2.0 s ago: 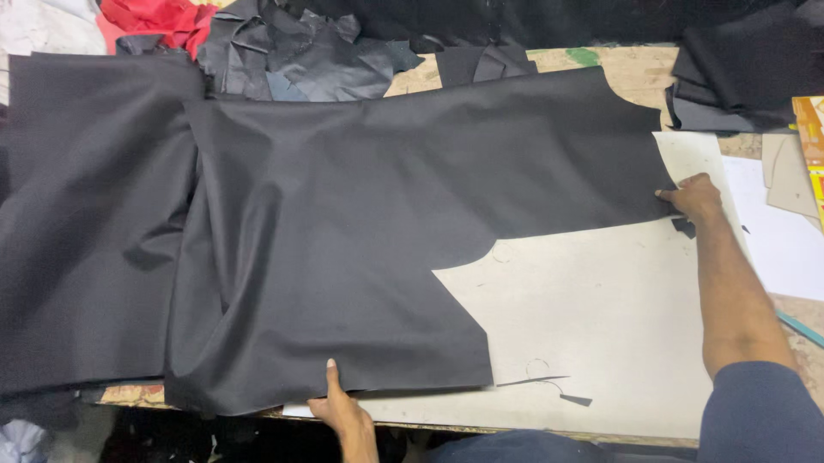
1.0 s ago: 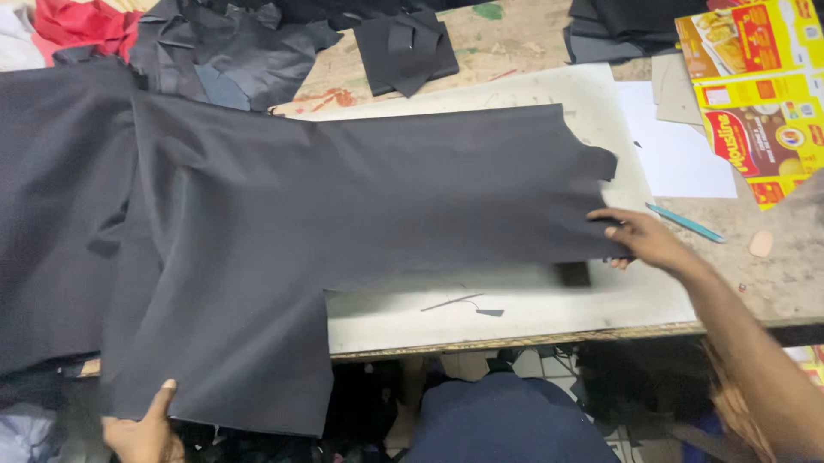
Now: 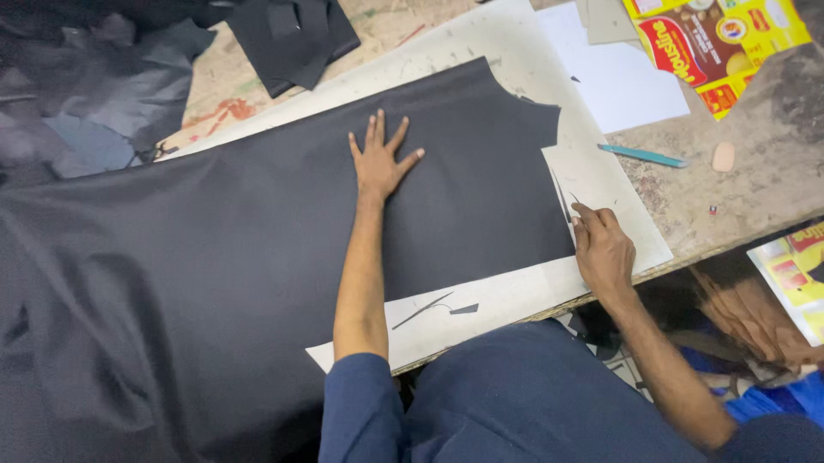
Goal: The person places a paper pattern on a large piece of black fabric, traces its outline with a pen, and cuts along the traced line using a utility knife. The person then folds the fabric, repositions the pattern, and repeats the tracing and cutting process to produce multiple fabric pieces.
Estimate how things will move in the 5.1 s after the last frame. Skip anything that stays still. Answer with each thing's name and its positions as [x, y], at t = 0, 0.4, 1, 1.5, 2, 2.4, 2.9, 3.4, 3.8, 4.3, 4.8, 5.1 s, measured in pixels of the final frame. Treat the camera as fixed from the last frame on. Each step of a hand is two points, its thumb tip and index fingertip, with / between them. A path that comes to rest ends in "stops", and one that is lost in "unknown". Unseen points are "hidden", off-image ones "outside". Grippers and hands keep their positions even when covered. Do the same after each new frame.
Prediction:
large black fabric sheet: [225, 277] [243, 258] [222, 272] [219, 279] [224, 277] [212, 294] [223, 252] [219, 271] stops
cardboard pattern with yellow printed back: [712, 39] [712, 39] [712, 39] [712, 39] [712, 39] [712, 39] [712, 39] outside outside outside [718, 16] [541, 122]
small bunch of black fabric slivers: [440, 310] [440, 310] [440, 310] [440, 310] [440, 310] [440, 310] [440, 310] [440, 310] [462, 309] [551, 415] hidden hidden
left hand: [428, 153]/[408, 116] [393, 93]/[380, 85] [412, 111]/[381, 74] [310, 239]/[286, 203] [201, 243]/[177, 227] [223, 214]/[175, 210] [480, 198]/[443, 172] [417, 243]/[397, 239] [458, 303]/[449, 298] [538, 396]/[523, 388] [578, 199]/[559, 155] [410, 252]/[402, 240]
right hand: [576, 224]/[574, 208] [576, 248]/[576, 236] [566, 260]/[565, 248] [559, 277]/[554, 265] [564, 267]/[561, 240] [578, 282]/[568, 265] [594, 280]/[580, 260] [763, 61]/[791, 38] [741, 28]/[740, 24] outside [590, 160]/[611, 102] [600, 125]/[644, 67]

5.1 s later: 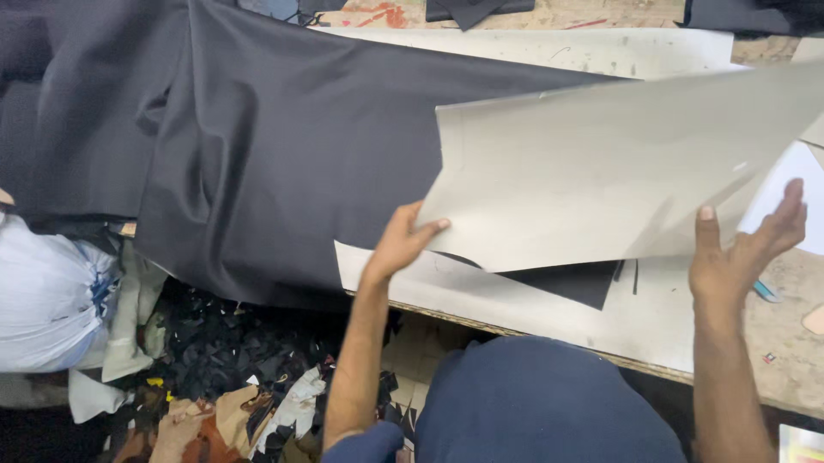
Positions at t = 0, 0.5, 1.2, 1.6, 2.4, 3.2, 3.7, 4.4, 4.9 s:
cardboard pattern with yellow printed back: [605, 174] [495, 203] [482, 196] [499, 202] [488, 200] [486, 201] [505, 208] stops
teal utility knife: [765, 292] [765, 292] [765, 292] [765, 292] [765, 292] [765, 292] [765, 292] [724, 259] [729, 265]
left hand: [446, 223]/[448, 210] [406, 197]/[389, 164] [418, 253]/[405, 208] [413, 256]/[400, 211] [416, 253]/[404, 211] [416, 250]/[403, 209] [457, 229]/[423, 182] [475, 221]/[444, 164] [471, 221]/[443, 167]
right hand: [698, 217]/[785, 187] [604, 283]/[615, 258] [607, 292]/[618, 274] [629, 303]/[628, 285] [621, 307]/[610, 288] [622, 303]/[609, 287] [598, 297]/[607, 287] [729, 273]/[729, 266] [728, 276]/[732, 263]

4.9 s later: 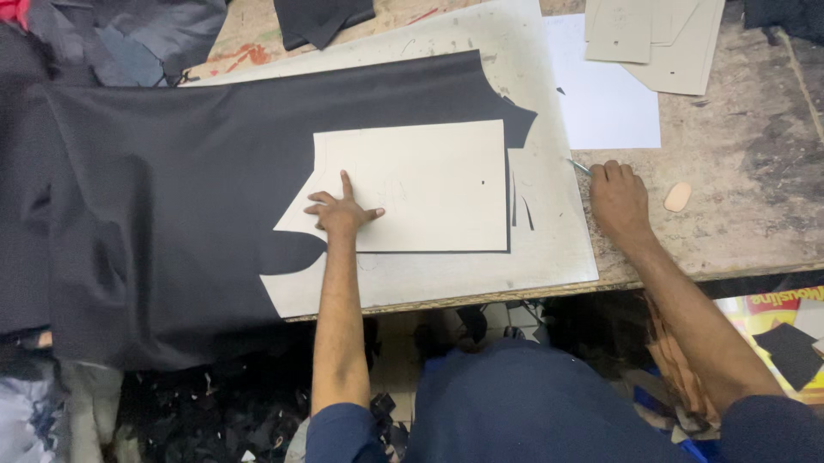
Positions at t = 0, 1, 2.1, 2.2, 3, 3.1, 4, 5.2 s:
teal utility knife: [592, 175] [507, 137] [480, 249] [407, 248] [437, 244] [502, 246] [501, 278] [317, 190]
left hand: [383, 213]/[342, 174] [490, 214]/[496, 134] [342, 230]/[332, 196] [343, 235]/[330, 192] [347, 243]/[346, 184] [346, 244]/[347, 184] [344, 240]/[342, 177] [354, 246]/[353, 225]
right hand: [597, 185]/[595, 173] [500, 133]/[501, 112] [477, 253]/[467, 243] [405, 247]/[394, 241] [420, 251]/[402, 244] [492, 253]/[468, 246] [509, 282]/[497, 280] [311, 229]/[303, 227]

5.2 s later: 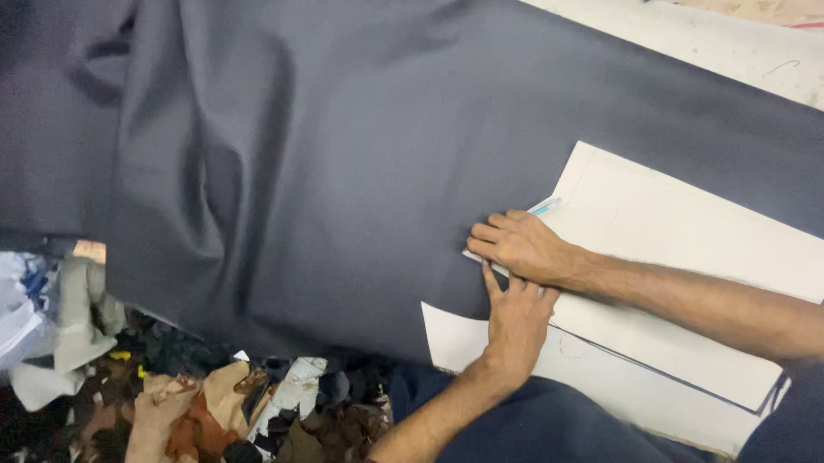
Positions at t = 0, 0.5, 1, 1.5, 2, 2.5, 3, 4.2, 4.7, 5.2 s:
cardboard pattern with yellow printed back: [657, 277] [657, 271] [654, 267] [665, 271] [665, 279] [635, 268] [628, 258] [675, 271] [673, 275] [670, 276]
teal utility knife: [530, 216] [616, 169] [632, 105] [654, 109] [601, 152] [724, 204] outside [509, 225] [550, 258] [561, 324]
left hand: [543, 305]/[552, 278] [542, 320]/[572, 264] [548, 322]/[572, 271] [533, 305]/[566, 260] [531, 278]/[573, 202] [522, 299]/[566, 196] [523, 294]/[565, 192] [532, 211]/[519, 202] [541, 219]/[517, 216] [538, 215]/[516, 215]
right hand: [488, 253]/[477, 245] [582, 200]/[565, 196] [600, 149]/[584, 148] [605, 138]/[589, 129] [585, 154]/[578, 139] [730, 209]/[723, 197] outside [488, 259]/[481, 244] [526, 273]/[503, 254] [544, 346]/[541, 322]

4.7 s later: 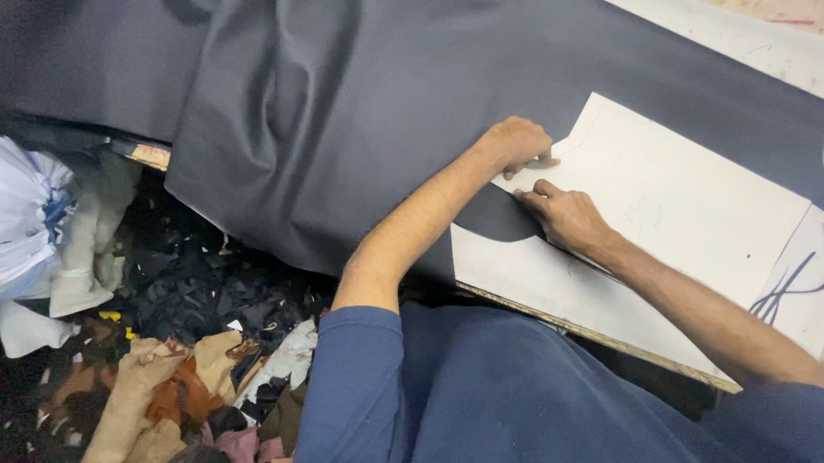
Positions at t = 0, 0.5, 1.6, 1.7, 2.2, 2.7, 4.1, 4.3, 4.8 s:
cardboard pattern with yellow printed back: [663, 212] [659, 216] [628, 19] [600, 18] [552, 9] [537, 10] outside outside outside
teal utility knife: [554, 216] [563, 279] [792, 326] stops
black fabric garment panel: hidden hidden [563, 187] [567, 188] [656, 213] [674, 245] outside outside outside
left hand: [553, 166]/[531, 166] [550, 164]/[530, 166] [468, 98]/[460, 102] [458, 92]/[449, 95] [442, 89]/[426, 90] [429, 95]/[408, 96] [410, 103]/[407, 106] [409, 102]/[406, 105] [399, 97]/[388, 94]
right hand: [538, 208]/[519, 191] [550, 275]/[548, 256] [721, 265]/[746, 264] [713, 261]/[727, 261] outside [784, 285]/[782, 248] outside [708, 91]/[708, 65] [734, 406]/[750, 398]

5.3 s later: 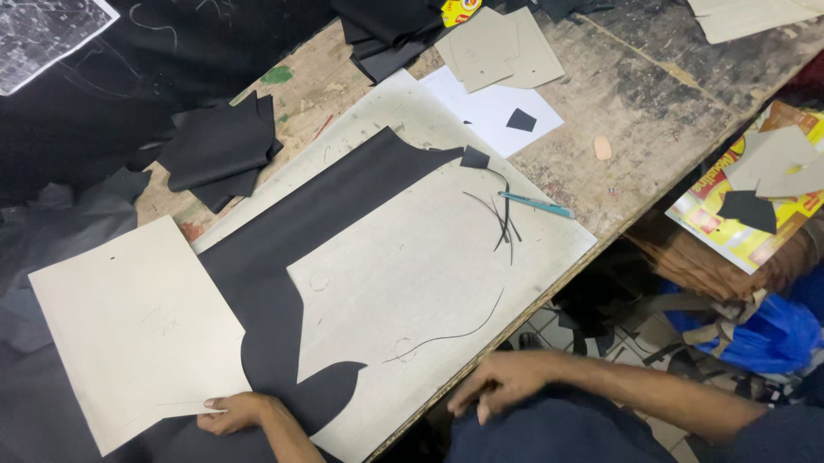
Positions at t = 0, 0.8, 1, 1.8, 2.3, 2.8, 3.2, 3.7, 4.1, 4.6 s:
large black fabric sheet: [219, 431] [219, 431] [219, 431] [219, 431] [219, 431] [219, 431] [219, 431] [189, 374] [194, 377] [193, 369]
cardboard pattern with yellow printed back: [139, 328] [597, 209] [818, 256] [813, 160] [813, 160] hidden hidden hidden hidden hidden
left hand: [191, 404]/[183, 414] [538, 303]/[526, 287] [687, 285]/[691, 286] [666, 313]/[639, 296] [507, 389]/[501, 382] [500, 333]/[498, 325] [381, 218]/[384, 200] [360, 148]/[356, 147] [356, 145]/[354, 147] [373, 156]/[372, 136]
right hand: [489, 415]/[459, 406] [634, 347]/[623, 327] [715, 349]/[706, 332] [767, 409]/[756, 395] [669, 306]/[653, 297] [518, 224]/[496, 215] [418, 208]/[413, 176] [433, 171]/[424, 158] [435, 163]/[424, 155] [416, 175]/[405, 164]

